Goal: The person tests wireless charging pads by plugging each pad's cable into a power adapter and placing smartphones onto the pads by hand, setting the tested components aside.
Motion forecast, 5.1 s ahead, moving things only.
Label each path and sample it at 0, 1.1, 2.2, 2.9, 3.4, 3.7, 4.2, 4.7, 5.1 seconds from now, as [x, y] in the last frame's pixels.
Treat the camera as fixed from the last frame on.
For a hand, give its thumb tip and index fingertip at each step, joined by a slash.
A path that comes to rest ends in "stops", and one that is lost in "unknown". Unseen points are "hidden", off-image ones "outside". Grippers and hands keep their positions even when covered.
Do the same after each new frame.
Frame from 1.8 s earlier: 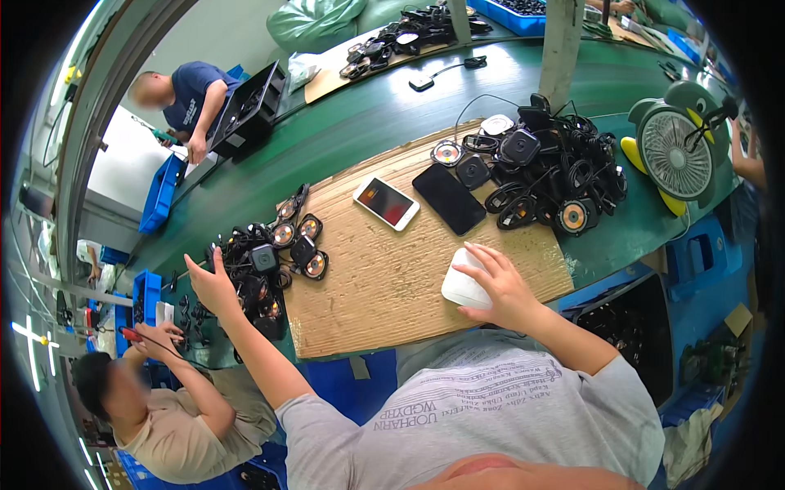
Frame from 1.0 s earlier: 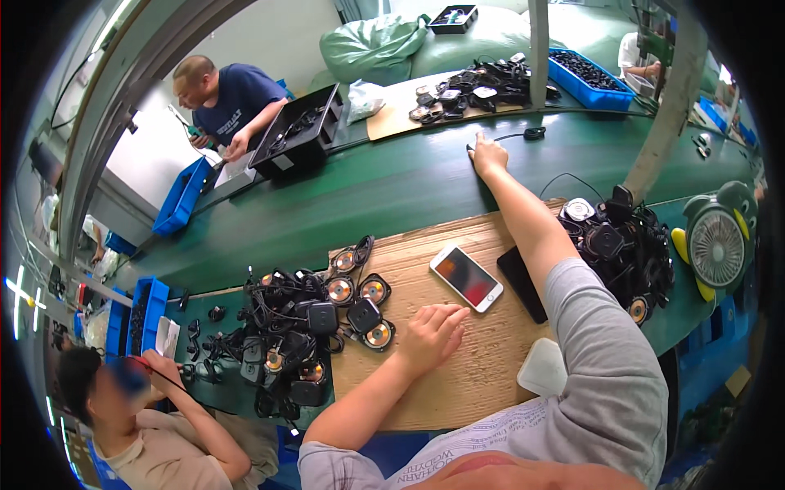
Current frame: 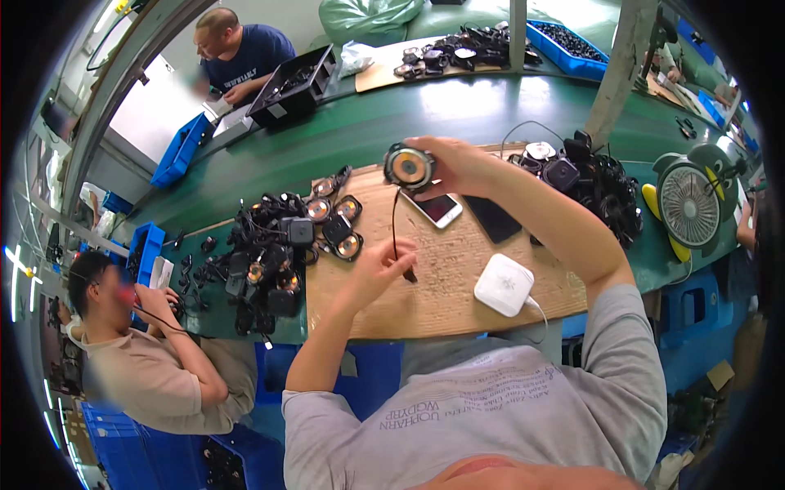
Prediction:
black wireless charging pad with cable: [408, 167] [423, 248] [399, 232] [396, 232] [404, 218] [397, 202] [394, 195] hidden hidden
white smartphone: [434, 205] [434, 205] [434, 205] [434, 205] [434, 205] [423, 199] [429, 181] [404, 195] [404, 200]
white square power adapter: [504, 284] [504, 284] [501, 285] [484, 291] [490, 283] stops
left hand: [411, 261]/[408, 246] [419, 292]/[407, 268] [443, 295]/[439, 298] [449, 304]/[443, 302] [409, 225]/[386, 195] [414, 207]/[386, 185] [363, 188]/[383, 185] [393, 194]/[404, 185] [402, 201]/[404, 190]
right hand: [406, 141]/[398, 150] [456, 289]/[455, 279] [500, 304]/[501, 273] [496, 313]/[479, 281] [456, 240]/[450, 203] [432, 221]/[435, 180] [438, 216]/[444, 170] [421, 223]/[416, 171] [422, 230]/[416, 174]

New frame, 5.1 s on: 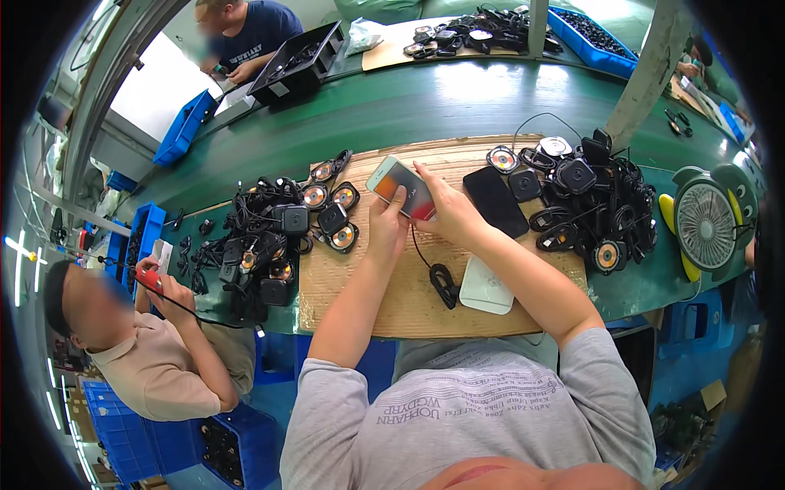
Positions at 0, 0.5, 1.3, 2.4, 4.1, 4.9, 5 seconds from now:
black wireless charging pad with cable: hidden hidden hidden hidden [378, 209] [266, 191] [221, 211]
white smartphone: [402, 189] [404, 188] [400, 192] [398, 183] [420, 179] [431, 200] [431, 200]
white square power adapter: [487, 284] [487, 284] [487, 284] [487, 284] [487, 284] [513, 296] [509, 295]
left hand: [401, 189]/[404, 177] [400, 187]/[404, 176] [393, 185]/[396, 176] [402, 188]/[407, 174] [361, 177]/[361, 174] [264, 203]/[258, 192] [228, 215]/[216, 205]
right hand: [421, 220]/[417, 161] [422, 221]/[417, 161] [430, 228]/[416, 169] [424, 225]/[421, 160] [431, 222]/[435, 164] [506, 313]/[500, 277] [503, 312]/[496, 277]

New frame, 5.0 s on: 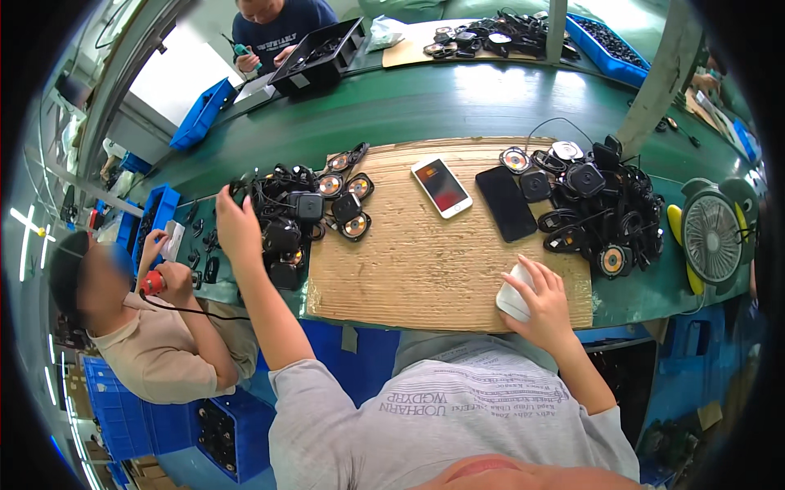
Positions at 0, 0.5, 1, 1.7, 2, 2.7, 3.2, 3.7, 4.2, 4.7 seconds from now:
black charging pad with coiled cable: hidden hidden hidden [627, 141] [586, 175] [587, 184] [587, 184] hidden hidden hidden
black charging pad with copper coil: hidden hidden hidden hidden hidden hidden hidden [595, 202] [539, 191] [463, 215]
left hand: [248, 196]/[236, 186] [439, 197]/[425, 160] [439, 178]/[433, 164] [436, 173]/[434, 164] [435, 174]/[434, 164] [433, 174]/[432, 164] [434, 174]/[432, 163] [432, 173]/[431, 163] [513, 206]/[513, 189] [431, 208]/[458, 195]
right hand: [510, 311]/[505, 275] [505, 307]/[504, 273] [503, 228]/[511, 198] [608, 152]/[615, 123] [600, 157]/[600, 131] [632, 193]/[637, 173] [639, 181]/[636, 179] [613, 177]/[587, 192] [559, 147]/[530, 160] [489, 202]/[488, 177]

